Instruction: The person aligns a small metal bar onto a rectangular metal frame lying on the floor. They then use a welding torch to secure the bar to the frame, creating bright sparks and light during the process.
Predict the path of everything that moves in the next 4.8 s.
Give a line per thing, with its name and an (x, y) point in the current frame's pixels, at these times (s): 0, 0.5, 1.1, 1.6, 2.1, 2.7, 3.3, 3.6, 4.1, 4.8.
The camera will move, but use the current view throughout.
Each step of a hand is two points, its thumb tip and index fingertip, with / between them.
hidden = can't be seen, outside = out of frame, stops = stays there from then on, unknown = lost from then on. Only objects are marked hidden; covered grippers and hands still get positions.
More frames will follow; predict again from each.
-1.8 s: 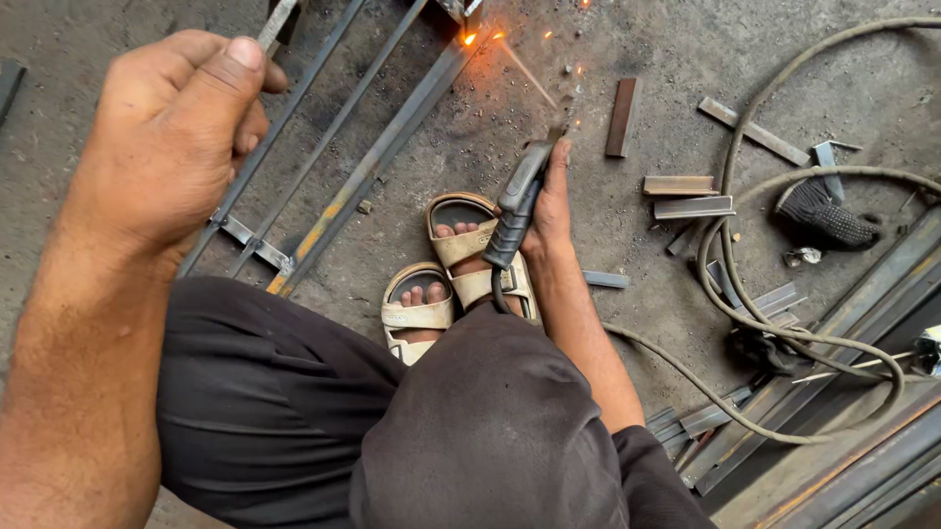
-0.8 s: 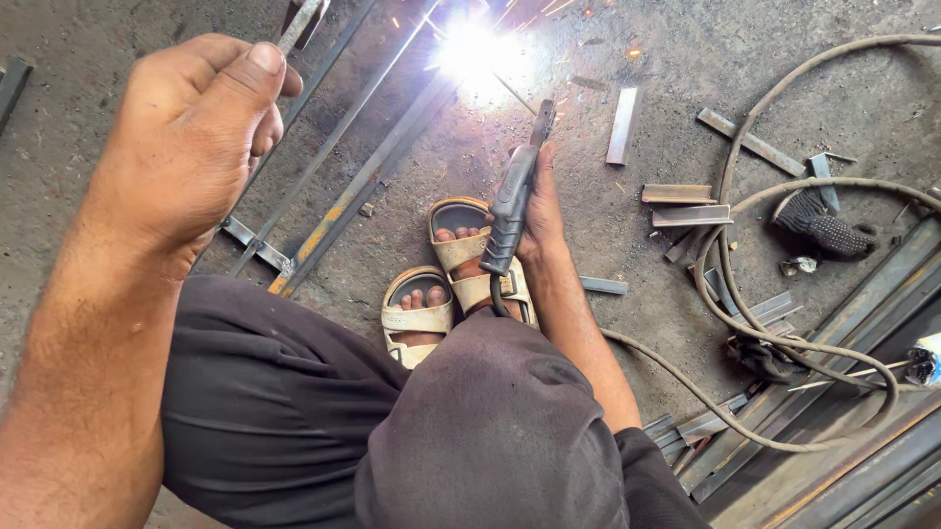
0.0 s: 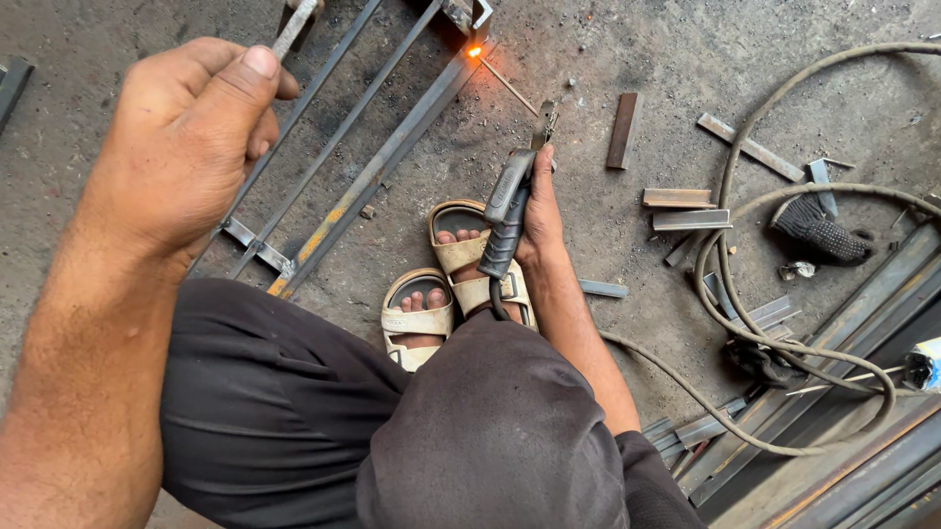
welding electrode holder: (515, 194) (507, 216) (541, 191) (576, 198) outside outside (390, 1) (381, 13) (443, 28) (444, 27)
metal try square: (297, 23) (301, 26) (270, 26) (199, 42) (259, 128) (272, 131) (275, 133) stops
left hand: (270, 59)/(293, 95) (266, 66)/(288, 100) (246, 60)/(275, 94) (196, 72)/(207, 94) (275, 144)/(266, 152) (296, 150)/(277, 162) (295, 149)/(279, 162) (296, 150)/(280, 163) (299, 152)/(283, 165) (297, 153)/(287, 166)
right hand: (550, 150)/(512, 161) (554, 150)/(517, 161) (590, 166)/(537, 172) (598, 187)/(572, 186) outside (465, 101)/outside (445, 120)/(396, 0) (438, 129)/(384, 24) (509, 133)/(447, 34) (517, 133)/(444, 41)

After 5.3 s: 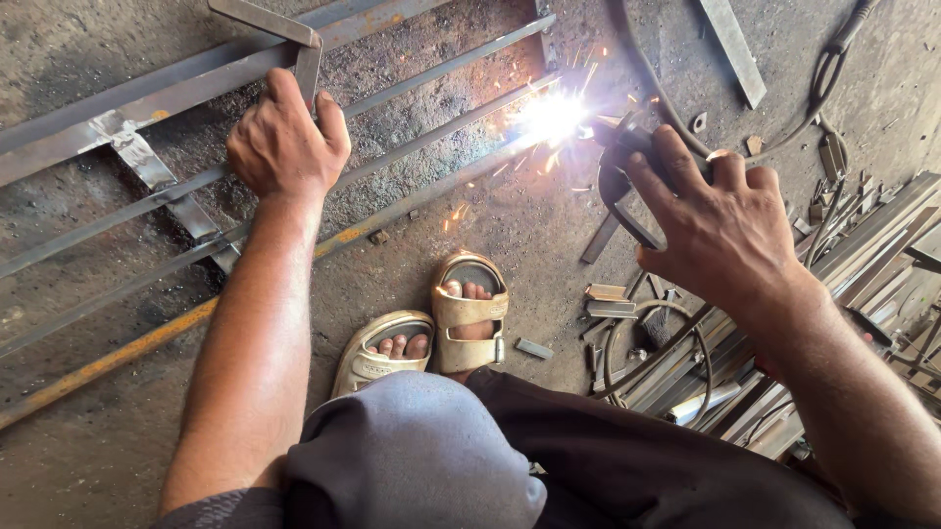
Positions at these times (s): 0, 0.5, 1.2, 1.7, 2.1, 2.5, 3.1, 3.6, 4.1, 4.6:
welding electrode holder: (637, 153) (649, 138) (647, 147) (657, 130) (653, 134) (652, 122) (673, 87) (646, 118) (641, 120) (635, 123)
right hand: (647, 263)/(635, 163) (650, 255)/(655, 150) (649, 259)/(651, 153) (656, 266)/(675, 143) (654, 256)/(666, 141) (654, 230)/(656, 124) (672, 222)/(683, 98) (652, 236)/(659, 123) (649, 235)/(652, 127) (646, 236)/(637, 136)

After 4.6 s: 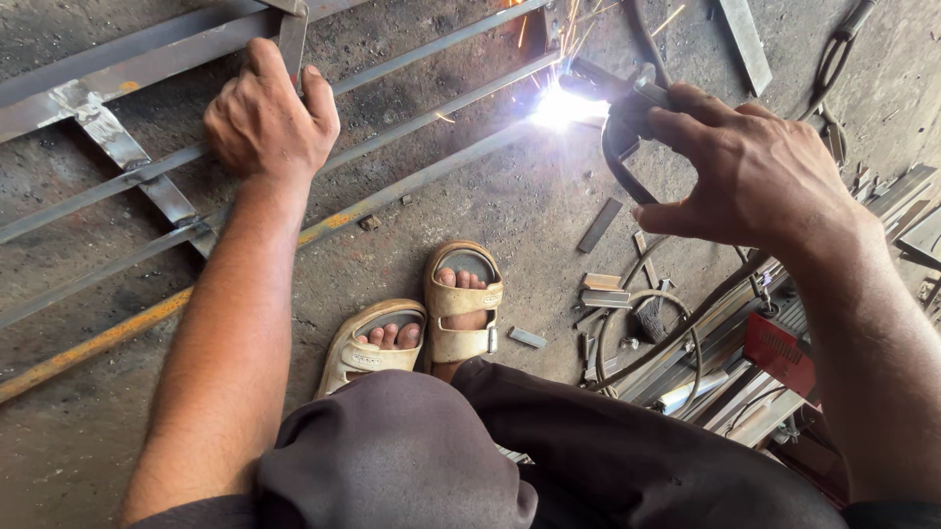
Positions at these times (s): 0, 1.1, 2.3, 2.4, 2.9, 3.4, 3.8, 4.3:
welding electrode holder: (637, 109) (659, 90) (626, 124) (643, 131) (755, 116) outside (731, 242) (653, 202)
metal try square: (291, 26) (295, 22) (290, 22) (292, 17) outside outside outside outside
left hand: (302, 69)/(270, 67) (301, 66)/(266, 61) (299, 64)/(264, 63) (298, 63)/(262, 56) (295, 42)/(256, 39) outside outside outside/(928, 190)
right hand: (644, 227)/(638, 122) (654, 226)/(658, 101) (638, 240)/(628, 136) (644, 235)/(637, 128) (704, 257)/(770, 134) (834, 408)/outside (687, 279)/(739, 242) (634, 239)/(659, 197)

